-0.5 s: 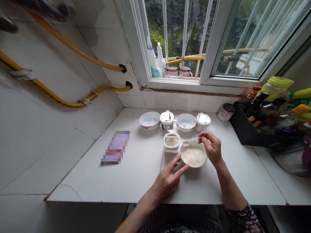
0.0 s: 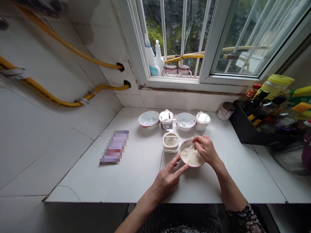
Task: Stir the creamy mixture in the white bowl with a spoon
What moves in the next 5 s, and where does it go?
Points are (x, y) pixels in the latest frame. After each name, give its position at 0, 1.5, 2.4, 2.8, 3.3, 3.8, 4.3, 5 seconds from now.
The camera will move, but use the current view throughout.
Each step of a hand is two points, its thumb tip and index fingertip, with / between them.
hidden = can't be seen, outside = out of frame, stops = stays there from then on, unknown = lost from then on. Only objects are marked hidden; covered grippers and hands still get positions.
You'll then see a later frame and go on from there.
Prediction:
small white plastic spoon: (190, 148) (191, 144) (192, 147) (190, 148) (191, 145) (175, 143) (190, 147) (191, 146)
right hand: (197, 142)/(193, 145) (200, 138)/(197, 140) (199, 141)/(195, 143) (196, 143)/(192, 146) (200, 139)/(198, 140) (184, 145)/(178, 147) (197, 142)/(193, 145) (200, 139)/(198, 141)

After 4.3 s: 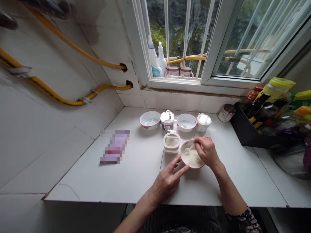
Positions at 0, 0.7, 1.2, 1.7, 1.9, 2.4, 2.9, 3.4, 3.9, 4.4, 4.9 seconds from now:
small white plastic spoon: (190, 148) (192, 147) (180, 138) (193, 147) (191, 149) (192, 149) (181, 138) (191, 145) (192, 149) (193, 146) (176, 143)
right hand: (197, 143)/(194, 146) (201, 141)/(198, 142) (191, 138)/(187, 138) (200, 141)/(196, 143) (197, 146)/(193, 149) (201, 142)/(198, 143) (192, 138)/(188, 138) (200, 140)/(196, 142) (199, 143)/(196, 146) (202, 141)/(200, 142) (186, 144)/(179, 146)

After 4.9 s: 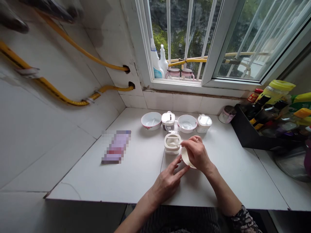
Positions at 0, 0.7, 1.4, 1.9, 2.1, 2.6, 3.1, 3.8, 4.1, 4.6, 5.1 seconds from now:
small white plastic spoon: (177, 144) (190, 150) (193, 146) (177, 144) (188, 141) (190, 150) (193, 147) (177, 143) (184, 141) (193, 149) (192, 148)
right hand: (186, 145)/(180, 146) (196, 145)/(192, 148) (202, 140)/(200, 141) (187, 145)/(180, 148) (198, 139)/(195, 139) (196, 145)/(192, 148) (202, 141)/(199, 143) (186, 144)/(180, 145) (195, 141)/(190, 141) (197, 146)/(193, 149) (202, 142)/(199, 143)

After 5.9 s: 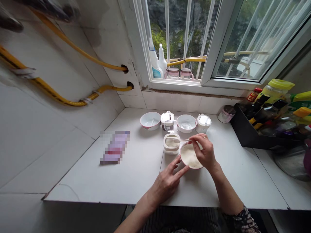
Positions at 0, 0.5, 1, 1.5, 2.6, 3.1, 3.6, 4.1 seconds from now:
small white plastic spoon: (183, 140) (189, 149) (192, 150) (192, 150) (193, 147) (192, 148) (192, 144) (176, 145)
right hand: (193, 141)/(189, 142) (196, 145)/(192, 147) (198, 145)/(195, 148) (200, 143)/(198, 144) (201, 142)/(196, 145) (200, 142)/(196, 143) (200, 139)/(199, 140) (186, 145)/(179, 148)

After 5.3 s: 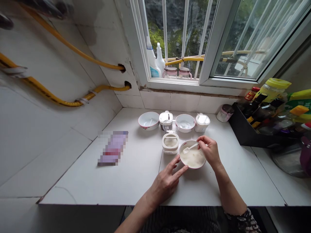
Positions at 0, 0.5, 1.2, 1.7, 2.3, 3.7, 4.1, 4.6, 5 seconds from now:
small white plastic spoon: (191, 148) (192, 147) (176, 145) (193, 149) (191, 149) (189, 149) (191, 147) (186, 138) (179, 140)
right hand: (200, 142)/(197, 143) (201, 141)/(198, 142) (184, 144)/(179, 146) (201, 142)/(197, 143) (199, 142)/(196, 143) (195, 144)/(191, 147) (200, 141)/(197, 143) (196, 135)/(194, 136) (190, 142)/(185, 142)

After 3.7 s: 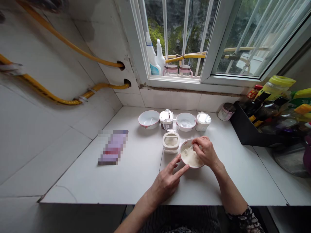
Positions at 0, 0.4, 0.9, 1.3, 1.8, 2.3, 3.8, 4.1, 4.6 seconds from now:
small white plastic spoon: (190, 148) (192, 146) (186, 137) (180, 139) (190, 147) (191, 147) (193, 144) (190, 148) (192, 145)
right hand: (196, 143)/(192, 146) (201, 140)/(198, 142) (197, 134)/(195, 135) (191, 141)/(186, 141) (198, 143)/(193, 146) (198, 143)/(194, 146) (203, 139)/(199, 140) (197, 143)/(193, 145) (202, 140)/(200, 141)

